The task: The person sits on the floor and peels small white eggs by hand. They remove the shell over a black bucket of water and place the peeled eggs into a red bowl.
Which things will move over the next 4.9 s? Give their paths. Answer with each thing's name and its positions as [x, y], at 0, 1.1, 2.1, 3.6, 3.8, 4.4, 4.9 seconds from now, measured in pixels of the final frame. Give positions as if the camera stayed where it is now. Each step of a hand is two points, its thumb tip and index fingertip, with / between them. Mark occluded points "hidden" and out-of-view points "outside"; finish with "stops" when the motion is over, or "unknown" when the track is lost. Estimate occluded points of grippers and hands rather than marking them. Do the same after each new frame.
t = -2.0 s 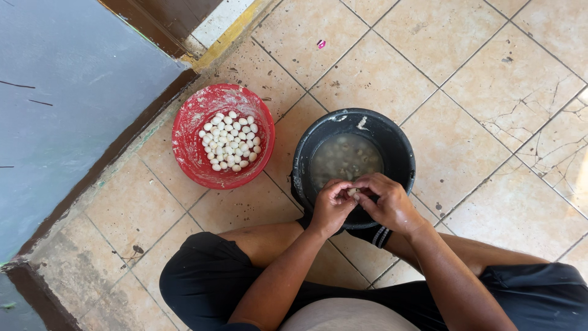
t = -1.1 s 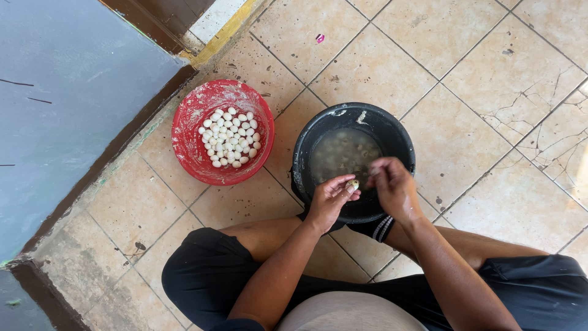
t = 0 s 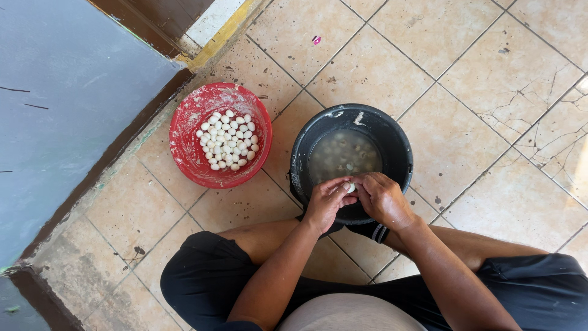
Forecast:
small quail egg: [350, 188] [227, 114] hidden hidden hidden hidden hidden
left hand: [347, 185]/[353, 179] [257, 157]/[255, 153] [345, 193]/[347, 184] [350, 195]/[349, 181] [351, 196]/[349, 184] [345, 192]/[349, 179] [352, 197]/[349, 184]
right hand: [358, 185]/[356, 181] [346, 156]/[343, 152] [353, 192]/[348, 188] [356, 191]/[356, 184] [355, 194]/[354, 185] [377, 178]/[373, 174] [357, 190]/[354, 184]

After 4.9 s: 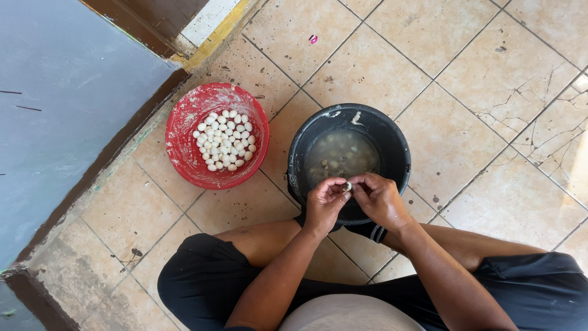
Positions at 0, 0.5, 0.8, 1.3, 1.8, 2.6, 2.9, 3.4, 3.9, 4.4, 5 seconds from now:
small quail egg: [346, 187] [348, 184] [344, 185] [351, 190] [352, 190] [348, 187] [344, 189] [350, 191] [288, 156] hidden hidden
left hand: [349, 194]/[346, 182] [345, 190]/[347, 174] [345, 190]/[347, 173] [351, 194]/[351, 184] [350, 194]/[351, 184] [341, 189]/[346, 180] [340, 184]/[343, 181] [347, 193]/[349, 186] [283, 161]/[285, 156] [248, 159]/[241, 152] [326, 184]/[324, 174]
right hand: [353, 187]/[350, 182] [360, 185]/[358, 179] [377, 170]/[373, 168] [358, 187]/[354, 181] [359, 185]/[361, 180] [376, 173]/[374, 170] [351, 191]/[350, 185] [359, 186]/[360, 181] [382, 172]/[383, 169] [333, 176]/[330, 171] [346, 181]/[349, 171]

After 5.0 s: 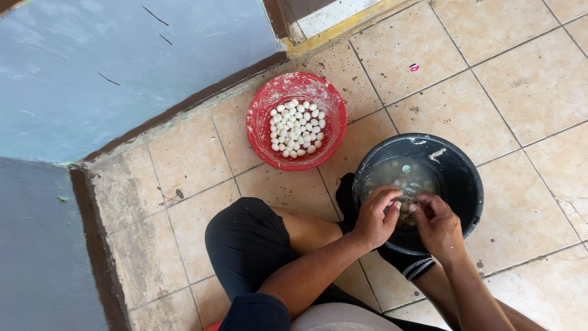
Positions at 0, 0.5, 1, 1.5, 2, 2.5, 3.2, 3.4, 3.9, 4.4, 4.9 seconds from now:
small quail egg: [413, 209] [421, 211] [431, 213] [426, 215] [451, 223] [479, 232] [419, 218] stops
left hand: [399, 204]/[401, 194] [381, 188]/[381, 177] [292, 140]/[290, 139] [290, 139]/[291, 141] [304, 106]/[304, 103] [413, 215]/[419, 194] [413, 221]/[415, 211] [414, 223]/[417, 213] [417, 224]/[418, 212] [409, 219]/[416, 210] [413, 221]/[417, 212]
right hand: [414, 209]/[420, 201] [390, 223]/[386, 216] [425, 216]/[432, 205] [420, 218]/[428, 209] [388, 225]/[385, 215] [489, 234]/[476, 220] [424, 225]/[420, 214] [425, 222]/[419, 216] [427, 222]/[433, 217] [428, 222]/[430, 222] [429, 227]/[432, 222]

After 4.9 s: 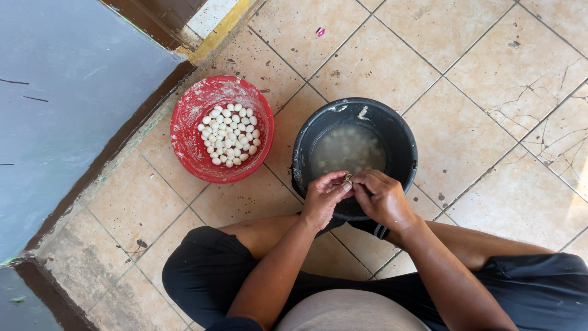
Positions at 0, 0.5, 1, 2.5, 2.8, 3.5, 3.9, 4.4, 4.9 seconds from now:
right hand: [356, 186]/[355, 181] [362, 176]/[365, 172] [354, 187]/[358, 181] [361, 181]/[362, 177] [363, 180]/[364, 177] [356, 184]/[356, 177] [367, 176]/[364, 172] [358, 186]/[359, 180] [364, 181]/[364, 177]

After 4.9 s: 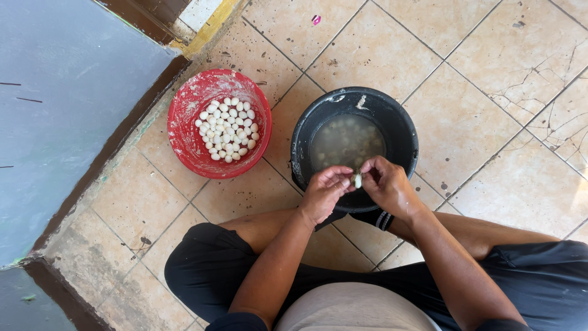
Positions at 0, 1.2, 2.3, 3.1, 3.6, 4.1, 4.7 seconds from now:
right hand: [363, 174]/[364, 170] [368, 165]/[368, 160] [362, 177]/[363, 172] [362, 172]/[360, 166] [366, 169]/[365, 164] [358, 179]/[356, 173] [376, 162]/[370, 159]

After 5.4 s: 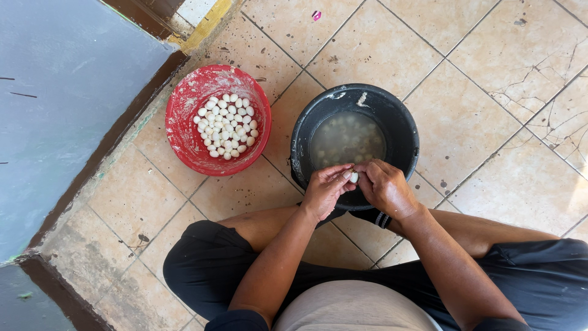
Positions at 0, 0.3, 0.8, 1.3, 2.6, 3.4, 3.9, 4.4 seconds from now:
small quail egg: [354, 177] [354, 177] [353, 177] [354, 174] [351, 175] [232, 133] hidden hidden
left hand: [347, 173]/[353, 167] [348, 173]/[354, 168] [352, 174]/[356, 169] [349, 175]/[355, 164] [349, 175]/[350, 169] [224, 133]/[227, 130] [225, 131]/[220, 126] [346, 185]/[346, 169]
right hand: [360, 174]/[360, 170] [368, 165]/[363, 163] [359, 174]/[358, 170] [364, 168]/[364, 165] [359, 172]/[361, 169] [367, 160]/[362, 151] [352, 151]/[356, 146] [358, 176]/[353, 169]

